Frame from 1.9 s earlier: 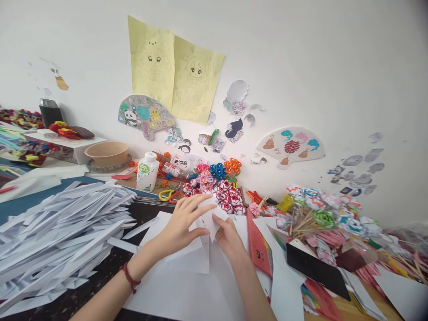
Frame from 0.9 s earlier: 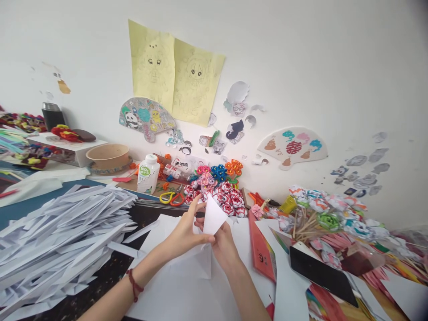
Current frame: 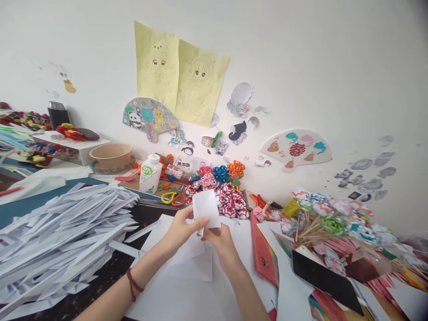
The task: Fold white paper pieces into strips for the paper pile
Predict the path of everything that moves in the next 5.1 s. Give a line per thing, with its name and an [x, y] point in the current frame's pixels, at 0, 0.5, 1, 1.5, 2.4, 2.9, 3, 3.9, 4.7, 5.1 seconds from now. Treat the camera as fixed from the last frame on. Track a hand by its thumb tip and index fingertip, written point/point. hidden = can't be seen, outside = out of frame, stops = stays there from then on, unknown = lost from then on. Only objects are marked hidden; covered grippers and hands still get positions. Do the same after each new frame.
white paper piece: [206, 210] [210, 218] [208, 214] [205, 217] [206, 221] [206, 224] [206, 225] [206, 227] stops
left hand: [209, 217]/[209, 215] [211, 229]/[210, 221] [199, 206]/[206, 226] [205, 214]/[207, 220] [203, 214]/[205, 225] [207, 218]/[202, 225] stops
right hand: [204, 225]/[201, 221] [214, 220]/[212, 222] [216, 218]/[215, 220] [209, 221]/[208, 225] [209, 222]/[207, 231] [215, 218]/[211, 223] [214, 219]/[212, 224] [215, 219]/[215, 223] [219, 217]/[215, 221] [219, 217]/[215, 222]

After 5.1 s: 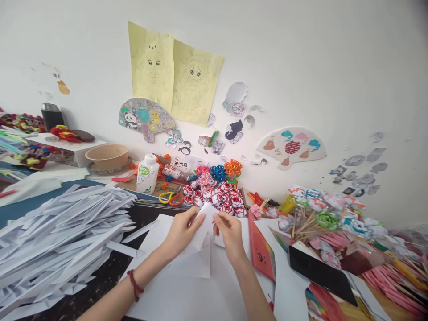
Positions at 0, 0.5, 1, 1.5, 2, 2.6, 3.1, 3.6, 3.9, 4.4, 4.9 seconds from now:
white paper piece: [203, 226] [199, 235] [200, 238] [205, 234] [205, 230] [210, 226] [214, 226] [220, 223] [215, 219] [205, 236] [201, 241]
left hand: [204, 215]/[201, 225] [201, 213]/[195, 224] [199, 211]/[193, 222] [202, 214]/[195, 229] [203, 215]/[194, 229] [207, 220]/[196, 233] [209, 227]/[200, 242] [211, 229]/[201, 238] [205, 218]/[204, 227] [203, 223]/[203, 230] [203, 222]/[202, 230]
right hand: [216, 214]/[212, 220] [211, 218]/[211, 229] [211, 220]/[211, 231] [214, 219]/[213, 226] [217, 217]/[216, 224] [222, 214]/[221, 221] [226, 212]/[224, 218] [232, 210]/[230, 216] [228, 211]/[225, 217] [213, 219]/[210, 222] [212, 222]/[205, 222]

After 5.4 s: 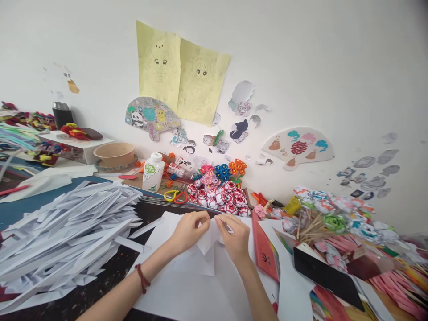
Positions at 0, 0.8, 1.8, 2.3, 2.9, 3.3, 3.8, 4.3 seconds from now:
white paper piece: [208, 237] [235, 217] [215, 248] [209, 231] [210, 216] [218, 215] [210, 216] [212, 218]
left hand: [208, 222]/[208, 229] [201, 212]/[201, 219] [207, 223]/[207, 229] [201, 211]/[199, 219] [203, 208]/[202, 213] [212, 224]/[210, 205] [205, 212]/[209, 213] [207, 220]/[205, 225]
right hand: [221, 218]/[216, 219] [246, 209]/[244, 212] [213, 229]/[215, 236] [223, 229]/[223, 236] [216, 225]/[215, 203] [219, 218]/[219, 204] [223, 216]/[216, 208] [214, 216]/[215, 207]

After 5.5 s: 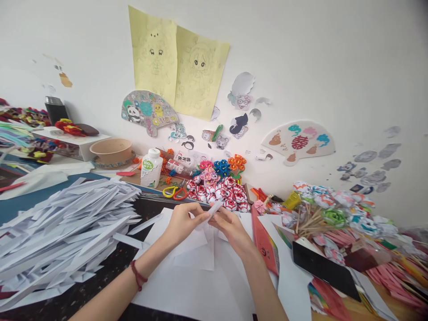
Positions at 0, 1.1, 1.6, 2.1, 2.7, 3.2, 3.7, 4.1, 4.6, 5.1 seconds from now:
white paper piece: [212, 212] [205, 222] [214, 213] [210, 224] [209, 230] [206, 241] [226, 218] [209, 227] [214, 242] [198, 203]
left hand: [210, 213]/[205, 220] [201, 205]/[203, 202] [215, 221]/[214, 202] [210, 214]/[210, 222] [208, 216]/[208, 222] [207, 222]/[207, 228] [202, 209]/[203, 214] [205, 210]/[203, 215] [210, 218]/[208, 223] [190, 193]/[189, 198]
right hand: [219, 213]/[211, 204] [213, 222]/[207, 219] [217, 216]/[212, 215] [217, 213]/[218, 208] [218, 215]/[218, 218] [217, 218]/[212, 222] [240, 209]/[239, 210] [219, 218]/[217, 222] [213, 223]/[213, 230] [225, 218]/[223, 222]

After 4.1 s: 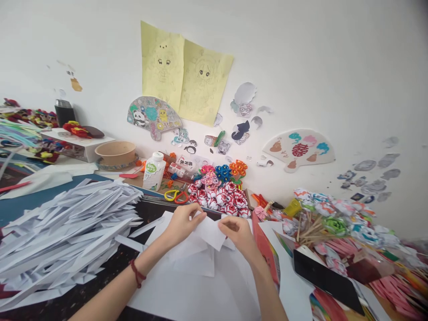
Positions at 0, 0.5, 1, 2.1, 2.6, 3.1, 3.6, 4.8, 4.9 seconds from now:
white paper piece: [211, 232] [215, 248] [200, 208] [217, 219] [208, 240] [208, 250] [205, 254] [199, 239] [199, 239]
left hand: [206, 215]/[205, 220] [211, 223]/[209, 228] [193, 197]/[192, 202] [208, 214]/[213, 212] [212, 218]/[210, 222] [210, 222]/[211, 225] [210, 224]/[211, 227] [209, 214]/[203, 222] [209, 214]/[203, 222]
right hand: [220, 224]/[219, 227] [214, 229]/[214, 235] [226, 224]/[224, 227] [221, 218]/[218, 208] [218, 223]/[215, 226] [216, 224]/[212, 229] [213, 225]/[212, 229] [221, 220]/[223, 227] [222, 220]/[224, 228]

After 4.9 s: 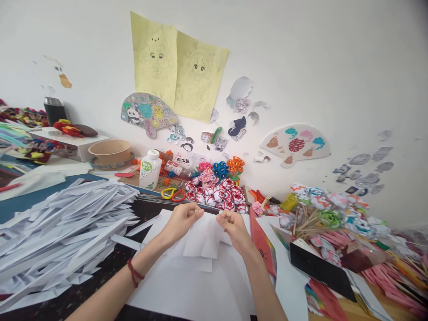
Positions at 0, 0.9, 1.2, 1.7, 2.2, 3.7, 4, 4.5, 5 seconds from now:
white paper piece: [196, 235] [196, 229] [201, 223] [202, 219] [203, 218] [203, 210] stops
white paper half piece: [212, 237] [215, 228] [219, 225] [220, 222] [220, 220] [220, 215] [221, 216] [221, 213] [224, 216]
left hand: [205, 210]/[200, 218] [204, 209]/[200, 216] [203, 209]/[198, 217] [203, 207]/[199, 214] [204, 209]/[203, 215] [204, 207]/[207, 210] [204, 207]/[208, 206] [205, 208]/[205, 212] [206, 209]/[205, 217]
right hand: [218, 216]/[220, 224] [219, 215]/[215, 214] [220, 213]/[218, 215] [222, 211]/[218, 211] [219, 213]/[215, 207] [217, 215]/[214, 209] [217, 215]/[214, 208] [215, 217]/[213, 210] [218, 216]/[215, 211]

